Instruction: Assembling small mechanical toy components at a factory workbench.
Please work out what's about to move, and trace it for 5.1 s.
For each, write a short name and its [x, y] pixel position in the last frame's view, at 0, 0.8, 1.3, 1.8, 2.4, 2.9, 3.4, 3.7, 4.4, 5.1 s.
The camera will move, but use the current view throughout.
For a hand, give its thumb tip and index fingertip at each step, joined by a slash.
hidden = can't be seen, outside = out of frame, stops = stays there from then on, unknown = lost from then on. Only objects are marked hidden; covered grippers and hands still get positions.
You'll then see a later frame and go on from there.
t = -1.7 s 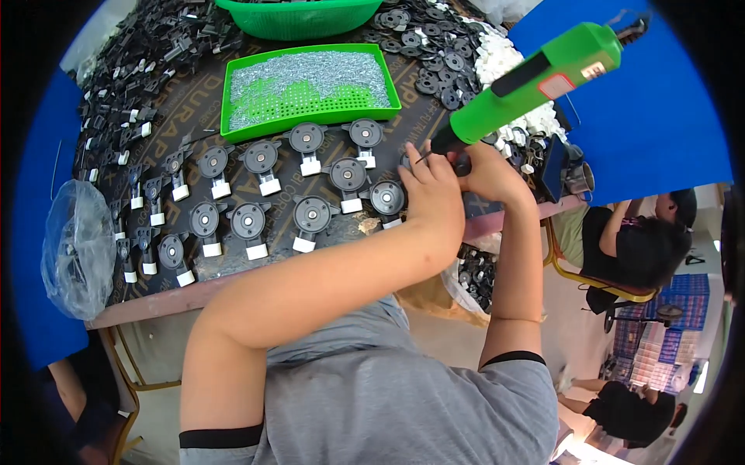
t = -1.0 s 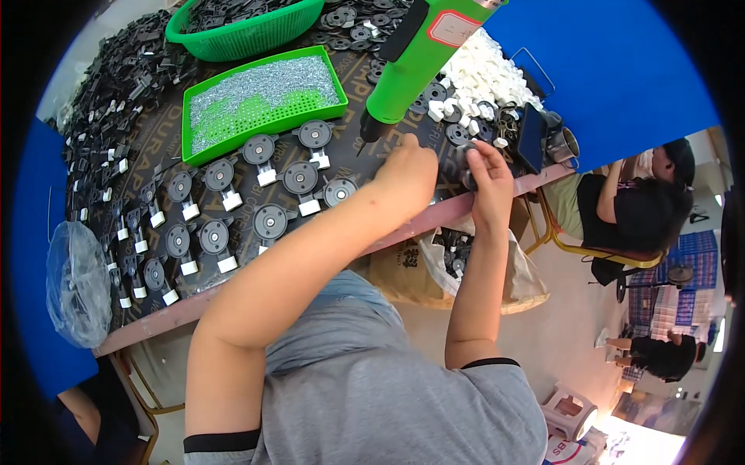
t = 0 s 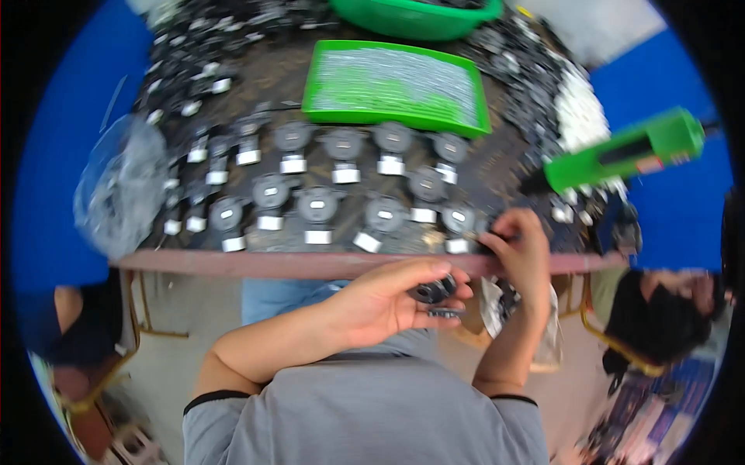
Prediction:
black plastic disc: hidden hidden [262, 216] [245, 122] [258, 133] [245, 120] stops
black plastic disc: hidden hidden hidden hidden hidden hidden [175, 222] [173, 172] [192, 160] [208, 151]
black plastic disc: hidden hidden [238, 267] [172, 232] [170, 232] [177, 230] [179, 258] [171, 245] [158, 238] [148, 232]
left hand: [436, 260]/[456, 276] [360, 286]/[385, 297] [254, 222]/[254, 233] [157, 203]/[179, 206] [144, 217]/[178, 215] [183, 200]/[195, 160] [175, 223]/[205, 169] [178, 215]/[191, 180] [210, 248]/[209, 239] [137, 208]/[158, 204]
right hand: [485, 240]/[501, 223] [515, 262]/[523, 249] [291, 211]/[260, 177] [260, 146]/[244, 104] [270, 153]/[259, 116] [200, 209]/[189, 188] [203, 243]/[169, 208] [197, 204]/[171, 159] [221, 252]/[183, 234] [234, 167]/[205, 127]

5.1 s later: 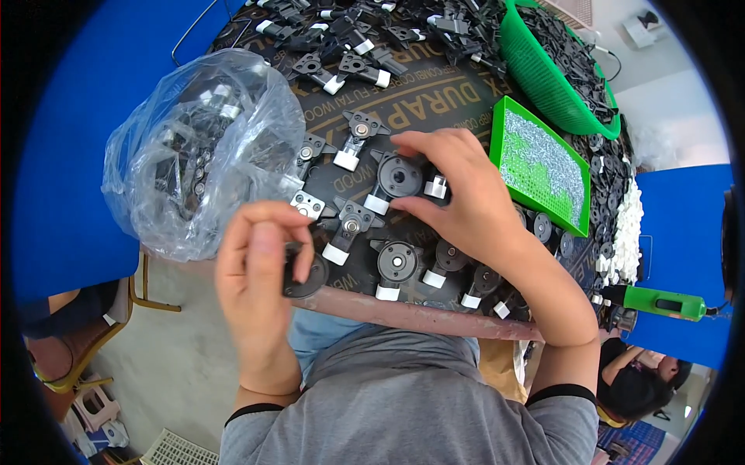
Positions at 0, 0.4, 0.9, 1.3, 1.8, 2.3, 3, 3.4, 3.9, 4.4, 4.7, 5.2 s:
black plastic disc: [399, 177] [391, 170] [409, 163] stops
black plastic disc: [304, 273] [306, 281] [339, 263] [378, 261] [376, 191] [374, 129] [458, 161] stops
black plastic disc: hidden hidden hidden [267, 282] [308, 290] [232, 245] [248, 213] [292, 245] [336, 285] [352, 226] [348, 222] [360, 224]
left hand: [277, 225]/[307, 224] [260, 236]/[304, 237] [275, 221]/[331, 223] [300, 250]/[322, 247] [356, 290]/[347, 261] [279, 216]/[257, 200] [270, 218]/[251, 185] [309, 258]/[277, 227] [358, 301]/[354, 299] [358, 251]/[367, 239] [355, 252]/[359, 235] [342, 236]/[349, 210]
right hand: [408, 202]/[400, 142] [401, 194]/[391, 138] [376, 284]/[369, 250] [398, 281]/[397, 296] [378, 300]/[361, 294] [366, 150]/[375, 105] [359, 127]/[371, 87] [345, 257]/[331, 227] [368, 339]/[372, 291] [381, 218]/[372, 205] [435, 224]/[426, 210] [666, 355]/[672, 350]

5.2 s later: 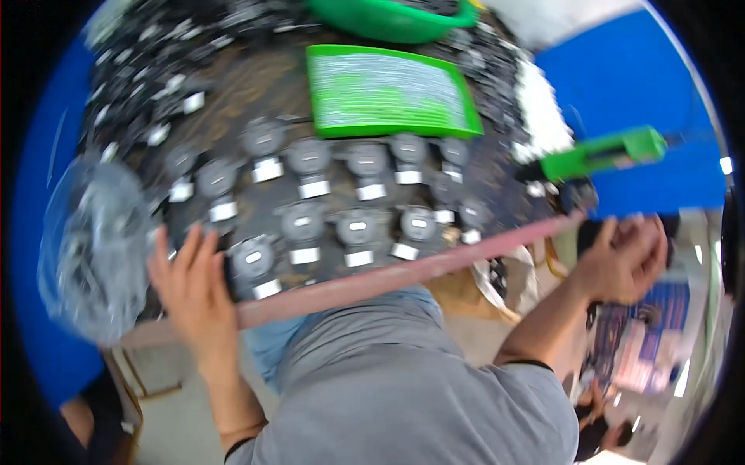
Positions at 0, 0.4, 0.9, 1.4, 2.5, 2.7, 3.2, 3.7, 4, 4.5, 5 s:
small stack of black discs: hidden hidden [558, 181] [466, 263] [464, 266] [464, 266] [482, 261] [479, 264] stops
left hand: [209, 261]/[204, 236] [199, 265]/[192, 234] [322, 306]/[325, 272] [478, 263]/[483, 260] [473, 267]/[479, 263] [474, 268]/[478, 261] [492, 262]/[500, 260] [490, 257]/[496, 260] stops
right hand: [642, 218]/[648, 209] [527, 182]/[535, 182] [551, 185]/[555, 183] [539, 179]/[540, 181] [541, 158]/[548, 153] [535, 156]/[543, 152] [547, 179]/[547, 174] [541, 161]/[544, 159] [540, 177]/[539, 177] [533, 181]/[529, 177] [537, 188]/[540, 178]

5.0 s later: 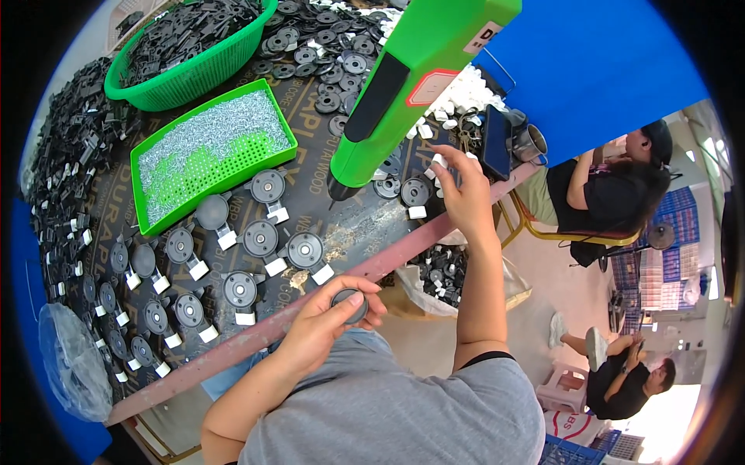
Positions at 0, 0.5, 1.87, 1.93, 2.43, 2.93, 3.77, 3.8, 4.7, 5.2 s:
small stack of black discs: [349, 306] [349, 305] [370, 290] [362, 291] [294, 322] [92, 370] [99, 376] [98, 373] [125, 392] [133, 367]
black plastic disc: hidden hidden hidden hidden hidden [176, 294] [91, 319] [90, 322] [110, 367] hidden
small white plastic cap: [439, 162] [456, 167] hidden hidden hidden hidden hidden hidden hidden hidden
left hand: [360, 296]/[374, 292] [360, 297]/[374, 293] [363, 291]/[374, 290] [352, 292]/[365, 292] [285, 328]/[298, 305] [86, 369]/[88, 354] [91, 372]/[93, 359] [90, 369]/[92, 356] [126, 388]/[116, 386] [133, 373]/[125, 368]
right hand: [435, 167]/[437, 152] [454, 175]/[457, 160] [401, 238]/[397, 225] [417, 178]/[418, 162] [476, 167]/[479, 166] [186, 331]/[203, 305] [84, 311]/[85, 299] [85, 316]/[85, 303] [120, 366]/[102, 373] unknown

